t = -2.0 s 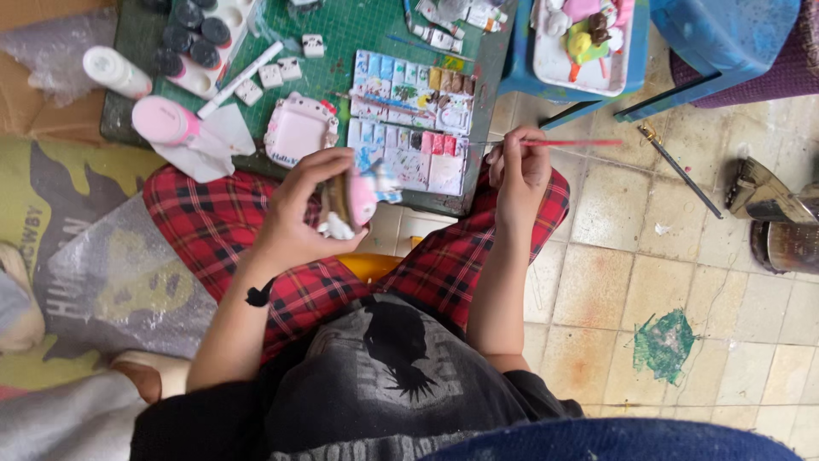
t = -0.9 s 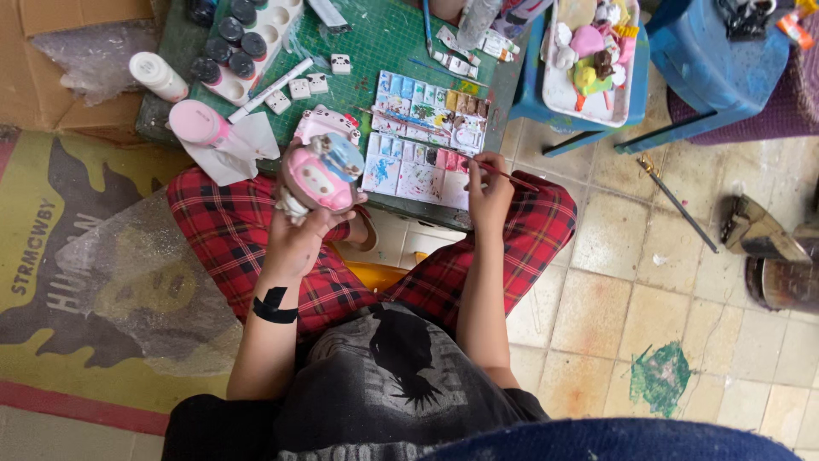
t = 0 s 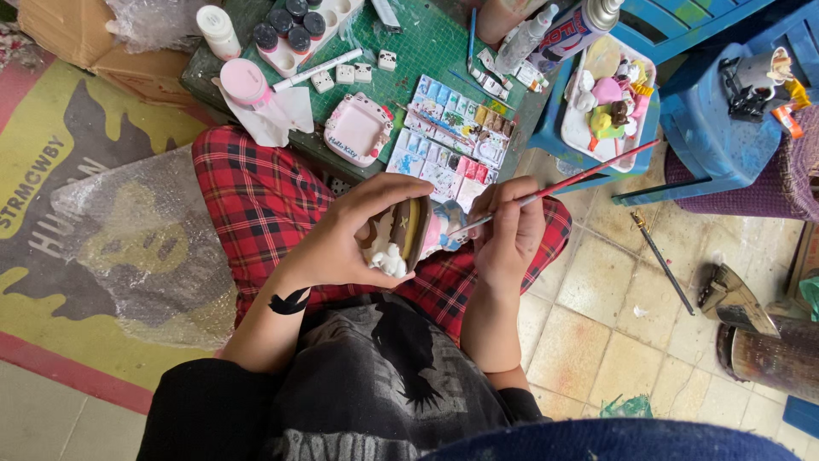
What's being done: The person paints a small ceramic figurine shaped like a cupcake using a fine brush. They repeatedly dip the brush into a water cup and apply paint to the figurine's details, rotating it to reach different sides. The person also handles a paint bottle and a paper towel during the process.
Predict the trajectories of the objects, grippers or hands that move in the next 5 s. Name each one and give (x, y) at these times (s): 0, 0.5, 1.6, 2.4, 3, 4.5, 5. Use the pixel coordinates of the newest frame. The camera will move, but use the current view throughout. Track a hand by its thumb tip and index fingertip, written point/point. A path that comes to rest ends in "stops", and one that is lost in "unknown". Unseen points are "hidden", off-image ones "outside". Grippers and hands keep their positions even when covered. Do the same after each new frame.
pink and blue ceramic figurine: (413, 233) (408, 260) (412, 272) (402, 270) (402, 273) (398, 278) (404, 290)
red-handled fine paintbrush: (553, 190) (546, 213) (540, 215) (526, 205) (530, 219) (527, 234) (542, 254)
left hand: (409, 278)/(430, 189) (398, 303)/(429, 225) (396, 311)/(430, 239) (390, 307)/(423, 237) (391, 302)/(420, 255) (378, 314)/(409, 261) (395, 327)/(431, 254)
right hand: (510, 198)/(500, 203) (486, 227)/(482, 231) (484, 230)/(482, 234) (475, 220)/(472, 226) (476, 230)/(474, 236) (467, 248)/(464, 253) (487, 275)/(479, 271)

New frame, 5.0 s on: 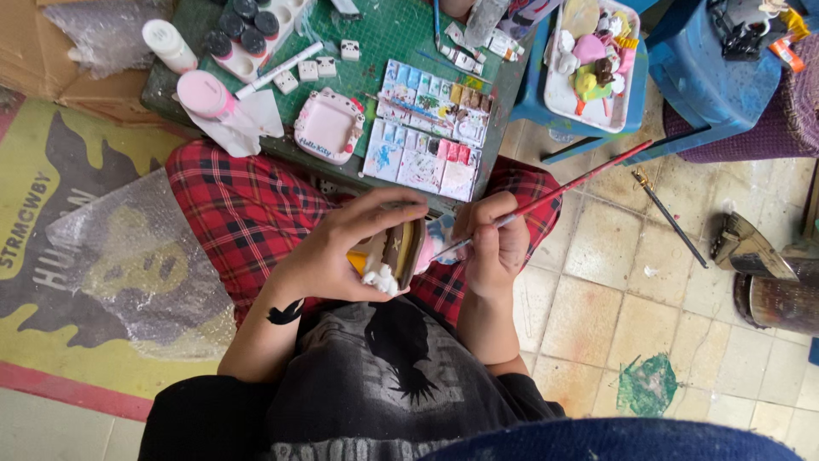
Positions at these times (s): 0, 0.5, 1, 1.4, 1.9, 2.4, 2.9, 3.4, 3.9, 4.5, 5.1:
pink and blue ceramic figurine: (404, 252) (402, 251) (402, 253) (401, 252) (386, 218) (282, 173) (221, 140) (182, 188) (167, 203) (183, 178) (285, 161)
red-handled fine paintbrush: (541, 201) (539, 200) (541, 200) (539, 199) (584, 154) (496, 160) (540, 84) outside outside (514, 179) (477, 171)
left hand: (400, 291)/(426, 211) (400, 290)/(422, 209) (398, 295)/(420, 212) (396, 294)/(419, 212) (390, 260)/(385, 172) (303, 205)/(255, 146) (249, 168)/(180, 120) (215, 204)/(144, 170) (205, 220)/(130, 196) (225, 194)/(146, 167) (317, 192)/(247, 128)
right hand: (487, 228)/(479, 227) (473, 227)/(471, 230) (474, 220)/(473, 223) (474, 226)/(471, 229) (537, 146)/(533, 148) (473, 153)/(474, 154) (505, 84)/(509, 87) outside outside (515, 169)/(510, 169) (470, 168)/(473, 167)

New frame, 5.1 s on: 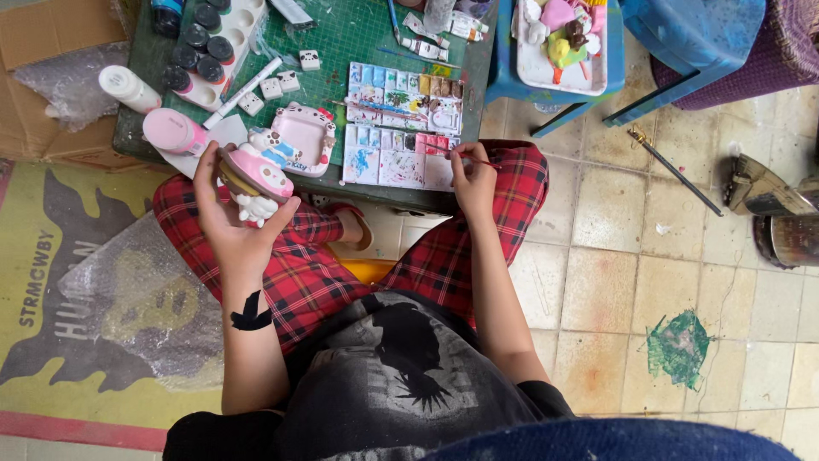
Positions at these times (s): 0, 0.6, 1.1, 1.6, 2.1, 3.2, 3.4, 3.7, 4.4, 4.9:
pink and blue ceramic figurine: (258, 175) (284, 141) (308, 121) (315, 126) (318, 110) (312, 101) (327, 94) (333, 101) (317, 83) (359, 60)
red-handled fine paintbrush: (461, 155) (453, 140) (442, 102) (440, 115) (435, 99) (493, 53) (515, 28) (570, 14) (516, 31) (515, 40)
left hand: (296, 201)/(214, 149) (314, 170)/(242, 109) (336, 150)/(285, 113) (344, 157)/(296, 95) (353, 140)/(307, 75) (344, 126)/(293, 64) (350, 123)/(304, 58) (360, 128)/(309, 66) (319, 89)/(319, 69) (348, 48)/(361, 39)
right hand: (453, 152)/(456, 151) (437, 133)/(445, 135) (430, 92)/(438, 95) (426, 100)/(434, 97) (420, 95)/(428, 90) (464, 31)/(466, 30) (485, 9)/(478, 8) outside (500, 16)/(492, 24) outside/(478, 15)

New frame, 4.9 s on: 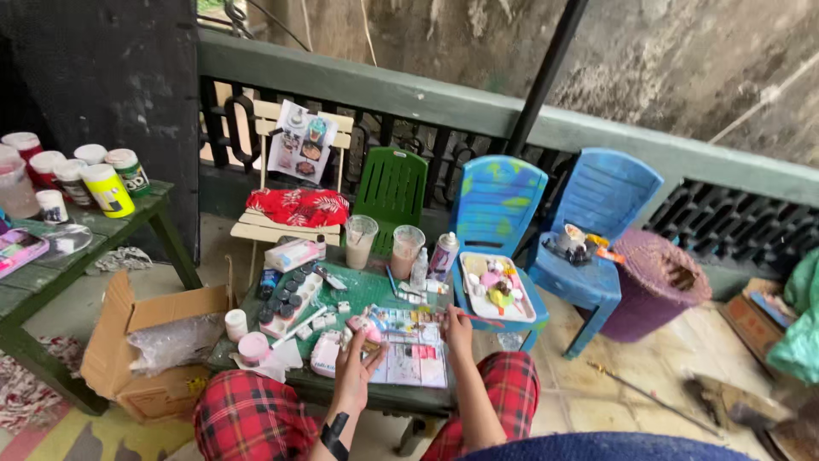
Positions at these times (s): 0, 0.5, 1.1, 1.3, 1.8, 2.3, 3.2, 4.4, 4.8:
pink and blue ceramic figurine: (366, 336) (385, 339) (395, 349) (403, 357) (423, 349) (406, 330) (378, 354) (278, 391) (249, 366)
red-handled fine paintbrush: (468, 316) (486, 325) (543, 338) (520, 335) (528, 329) (501, 284) (512, 274) (474, 270) (471, 361)
left hand: (360, 328)/(367, 323) (394, 348)/(383, 329) (410, 377)/(388, 324) (419, 387)/(387, 333) (436, 379)/(416, 317) (424, 365)/(395, 292) (355, 362)/(383, 356) (250, 407)/(271, 386) (204, 389)/(244, 356)
right hand: (447, 295)/(442, 304) (462, 306)/(464, 308) (519, 310)/(516, 309) (495, 315)/(493, 314) (516, 312)/(506, 317) (480, 282)/(471, 290) (485, 267)/(481, 274) (457, 260)/(461, 264) (450, 355)/(452, 357)

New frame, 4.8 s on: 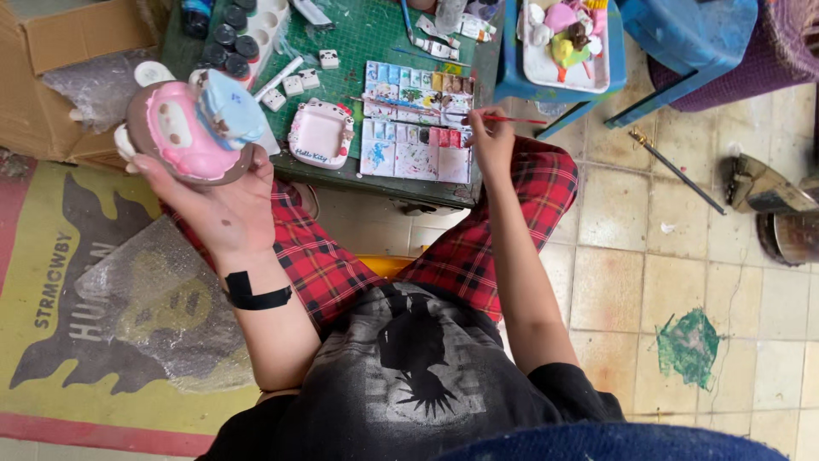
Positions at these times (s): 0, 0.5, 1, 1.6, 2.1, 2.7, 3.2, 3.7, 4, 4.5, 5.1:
pink and blue ceramic figurine: (196, 129) (246, 158) (352, 148) (346, 105) (411, 152) (417, 176) (402, 189) (280, 185) (294, 190) (332, 166) (397, 183)
red-handled fine paintbrush: (496, 118) (477, 143) (473, 179) (493, 156) (591, 137) (574, 133) (583, 116) (499, 173) (492, 180) (497, 142) (533, 151)
left hand: (134, 168)/(188, 112) (192, 185)/(242, 141) (341, 150)/(352, 158) (346, 122)/(346, 107) (401, 186)/(403, 119) (431, 225)/(417, 130) (400, 226)/(393, 151) (274, 216)/(259, 168) (285, 218)/(272, 174) (328, 197)/(317, 181) (400, 221)/(392, 145)
right hand: (471, 108)/(473, 111) (455, 139)/(463, 142) (459, 172)/(466, 173) (491, 150)/(489, 148) (584, 125)/(562, 127) (511, 144)/(500, 162) (552, 121)/(546, 128) (473, 166)/(468, 169) (462, 171)/(465, 173) (463, 132)/(466, 128) (494, 159)/(485, 163)

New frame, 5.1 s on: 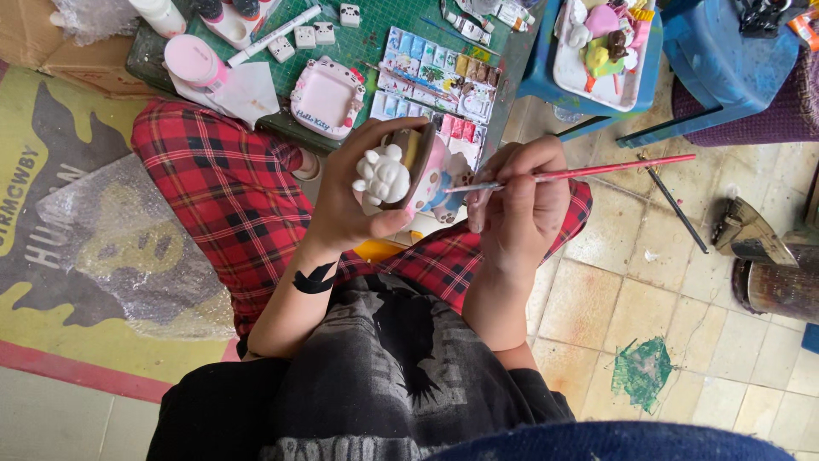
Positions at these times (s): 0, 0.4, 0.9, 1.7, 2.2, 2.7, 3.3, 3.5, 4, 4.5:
pink and blue ceramic figurine: (412, 174) (420, 172) (422, 177) (420, 177) (419, 181) (421, 180) (425, 183) (424, 182) (432, 202) (437, 203)
red-handled fine paintbrush: (569, 173) (583, 165) (571, 161) (565, 170) (566, 173) (570, 171) (579, 178) (574, 176) (610, 213) (606, 224)
left hand: (409, 216)/(414, 130) (423, 214)/(424, 124) (424, 218)/(426, 130) (420, 217)/(428, 137) (420, 223)/(423, 142) (426, 225)/(425, 143) (428, 226)/(426, 146) (425, 227)/(428, 141) (429, 256)/(448, 146) (426, 257)/(449, 148)
right hand: (526, 173)/(512, 173) (514, 164)/(504, 167) (504, 163)/(500, 167) (499, 170)/(495, 171) (500, 166)/(494, 174) (518, 160)/(509, 164) (515, 161)/(508, 167) (530, 158)/(517, 167) (544, 193)/(531, 196) (553, 201)/(534, 196)

